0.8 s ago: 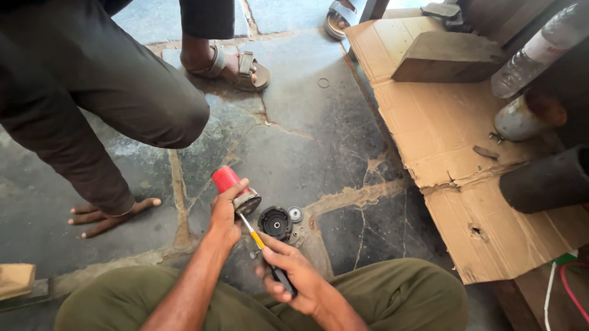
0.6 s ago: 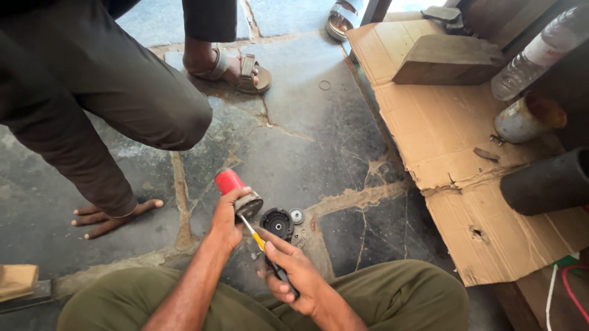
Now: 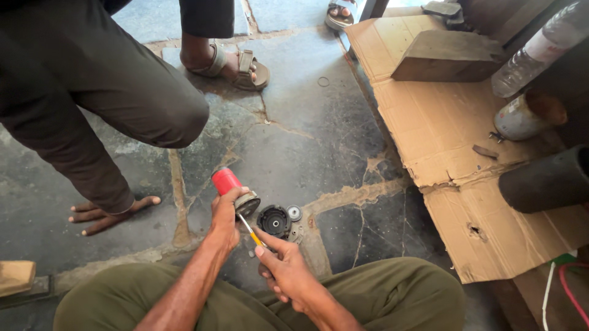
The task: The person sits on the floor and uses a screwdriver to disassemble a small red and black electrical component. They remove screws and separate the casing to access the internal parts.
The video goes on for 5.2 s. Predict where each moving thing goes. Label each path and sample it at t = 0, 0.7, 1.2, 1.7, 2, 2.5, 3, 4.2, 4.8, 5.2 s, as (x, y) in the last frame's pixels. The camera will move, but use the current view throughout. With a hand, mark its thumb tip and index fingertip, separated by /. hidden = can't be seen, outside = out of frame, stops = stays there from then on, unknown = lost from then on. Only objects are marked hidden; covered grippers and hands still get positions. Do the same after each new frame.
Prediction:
red and black electrical component: (235, 191) (225, 194) (224, 198) (225, 199) (225, 200) (226, 197) (225, 196) (225, 191) (228, 192) (230, 191)
yellow and black screwdriver: (263, 248) (258, 245) (271, 224) (273, 221) (273, 223) (274, 219) (272, 219) (276, 228) (278, 228) (269, 240)
left hand: (244, 189)/(242, 189) (236, 189)/(235, 190) (228, 186)/(232, 188) (225, 186)/(232, 186) (225, 185)/(232, 186) (226, 183)/(232, 187) (223, 181)/(228, 186) (215, 178)/(219, 177) (218, 178)/(227, 178) (230, 180)/(235, 184)
right hand: (257, 249)/(253, 227) (260, 260)/(256, 229) (282, 231)/(287, 214) (291, 223)/(290, 215) (288, 226)/(290, 212) (293, 225)/(294, 214) (286, 232)/(288, 216) (282, 235)/(280, 221) (285, 237)/(284, 223) (272, 243)/(265, 234)

